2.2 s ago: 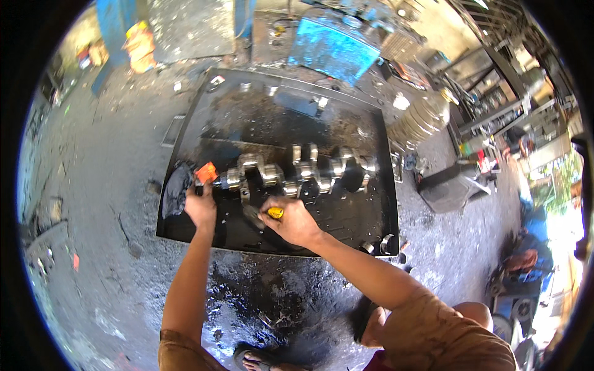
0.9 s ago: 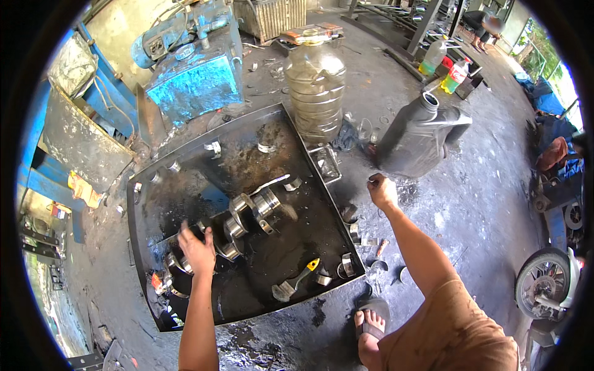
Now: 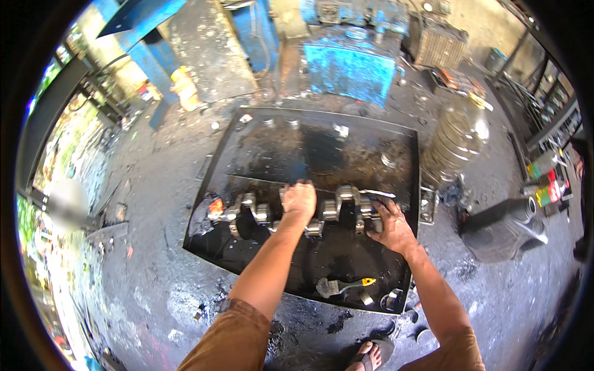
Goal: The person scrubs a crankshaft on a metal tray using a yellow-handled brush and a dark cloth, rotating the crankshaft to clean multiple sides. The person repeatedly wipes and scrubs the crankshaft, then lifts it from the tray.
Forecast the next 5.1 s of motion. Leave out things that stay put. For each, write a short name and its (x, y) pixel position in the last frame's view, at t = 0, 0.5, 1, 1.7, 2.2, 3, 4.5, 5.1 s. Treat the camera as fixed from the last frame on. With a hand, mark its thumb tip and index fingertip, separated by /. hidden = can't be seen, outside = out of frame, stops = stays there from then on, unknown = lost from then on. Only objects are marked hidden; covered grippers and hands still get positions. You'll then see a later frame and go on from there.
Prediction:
small dark scrubbing piece: hidden hidden hidden hidden (162, 276) (160, 271) (281, 254) (353, 226)
left hand: (308, 189)/(307, 186) (317, 220)/(313, 200) (271, 300)/(255, 283) (148, 323)/(142, 315) (163, 275)/(158, 279) (166, 277)/(158, 266) (287, 264)/(276, 256) (352, 229)/(353, 224)
right hand: (375, 231)/(380, 204) (383, 222)/(379, 187) (387, 219)/(378, 184) (394, 205)/(396, 179) (438, 302)/(443, 289) (431, 294)/(432, 285) (330, 284)/(332, 265) (366, 225)/(367, 226)

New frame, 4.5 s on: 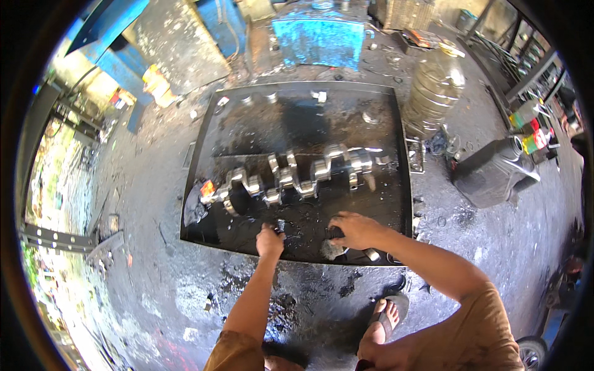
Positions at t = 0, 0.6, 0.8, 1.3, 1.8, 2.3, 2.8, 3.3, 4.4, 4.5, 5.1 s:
small dark scrubbing piece: (278, 226) (346, 182) (355, 174) (367, 150) (361, 153) (364, 154) (362, 149) (364, 158) hidden hidden hidden
left hand: (286, 236)/(274, 230) (346, 186)/(346, 180) (353, 182)/(354, 176) (302, 155)/(298, 145) (301, 157)/(294, 152) stops
right hand: (333, 245)/(332, 226) (359, 179)/(359, 182) (362, 170)/(364, 170) (365, 152)/(369, 143) (363, 163)/(363, 160) (360, 151)/(363, 150) (358, 153)/(359, 150) (358, 155)/(359, 152) (362, 144)/(357, 155) (363, 145)/(359, 153) (368, 151)/(357, 165)

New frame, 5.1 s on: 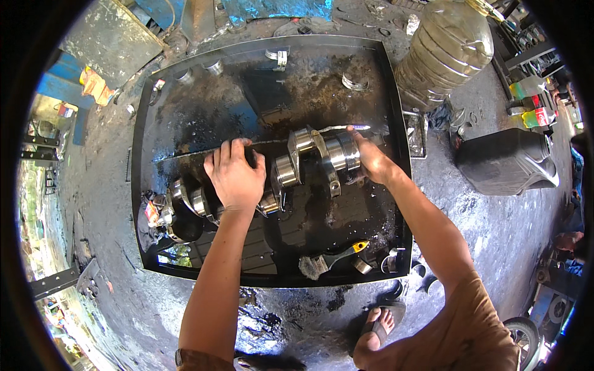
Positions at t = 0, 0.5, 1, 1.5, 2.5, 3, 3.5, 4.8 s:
small dark scrubbing piece: hidden (360, 174) (362, 169) (349, 147) (350, 147) (341, 133) (350, 136) (357, 169)
right hand: (352, 129)/(336, 147) (351, 175)/(360, 174) (348, 171)/(365, 153) (344, 163)/(345, 150) (345, 155)/(342, 142) (341, 148)/(345, 142) (343, 146)/(345, 143) (353, 145)/(339, 151)

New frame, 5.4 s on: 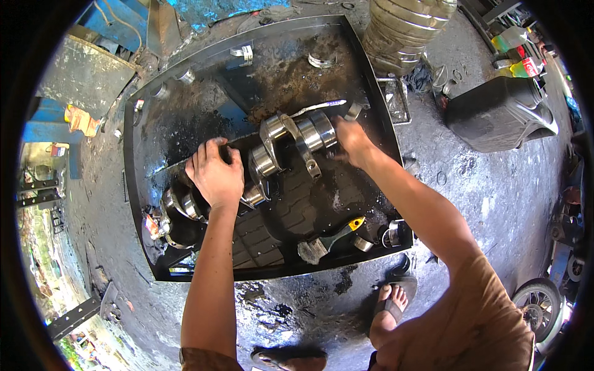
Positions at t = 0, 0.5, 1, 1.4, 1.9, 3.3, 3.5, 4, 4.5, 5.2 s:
small dark scrubbing piece: (338, 144) (338, 146) (319, 109) (327, 122) (324, 127) (320, 120) (323, 117) (315, 110) hidden hidden
right hand: (335, 120)/(327, 130) (331, 112)/(316, 121) (316, 104)/(319, 105) (324, 134)/(325, 111) (332, 155)/(325, 132) (315, 128)/(321, 122) (320, 124)/(328, 119) (311, 118)/(312, 105) (311, 102)/(301, 111) (313, 110)/(304, 121)

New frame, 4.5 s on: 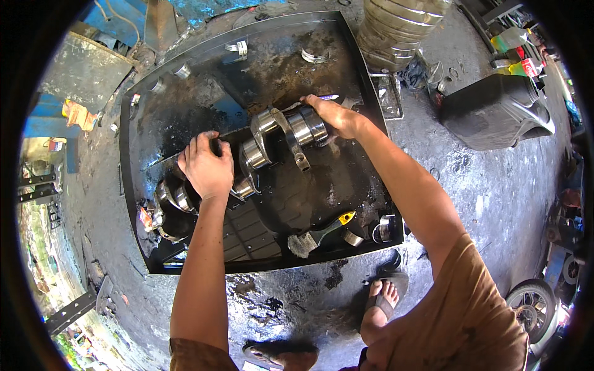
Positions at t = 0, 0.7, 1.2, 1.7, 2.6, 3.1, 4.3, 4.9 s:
small dark scrubbing piece: hidden hidden (325, 140) (330, 131) (340, 112) hidden (331, 139) (323, 129)
right hand: (303, 97)/(293, 105) (304, 105)/(297, 115) (302, 103)/(296, 115) (301, 103)/(298, 109) (330, 109)/(342, 99) (292, 104)/(294, 106) (330, 109)/(319, 114) (284, 104)/(300, 104)

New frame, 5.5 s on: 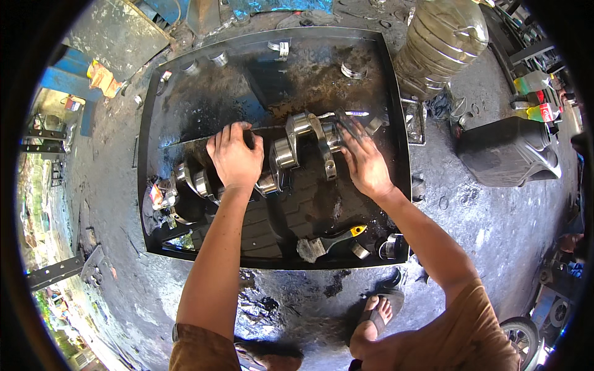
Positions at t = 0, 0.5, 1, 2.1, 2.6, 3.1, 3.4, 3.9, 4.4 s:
steel crankshaft: (255, 167) (256, 166) (255, 166) (256, 166) (252, 169) (241, 170) stops
dark cloth: (152, 208) (152, 208) (152, 208) (152, 208) (152, 208) (158, 199) (181, 218) (291, 230) (332, 137)
small dark scrubbing piece: (344, 130) (346, 142) (351, 133) (352, 157) (362, 153) (382, 197) (347, 221) hidden hidden
left hand: (254, 136)/(247, 128) (253, 135)/(247, 128) (255, 136)/(249, 128) (257, 135)/(247, 128) (262, 134)/(252, 125) (164, 212)/(153, 208) (192, 227)/(186, 229) (267, 225)/(279, 221) (188, 182)/(176, 175)
right hand: (344, 147)/(342, 127) (350, 148)/(343, 134) (345, 132)/(344, 124) (356, 127)/(337, 137) (363, 133)/(350, 137) (374, 203)/(382, 183) (339, 232)/(343, 209) (283, 231)/(292, 194) (311, 142)/(306, 114)

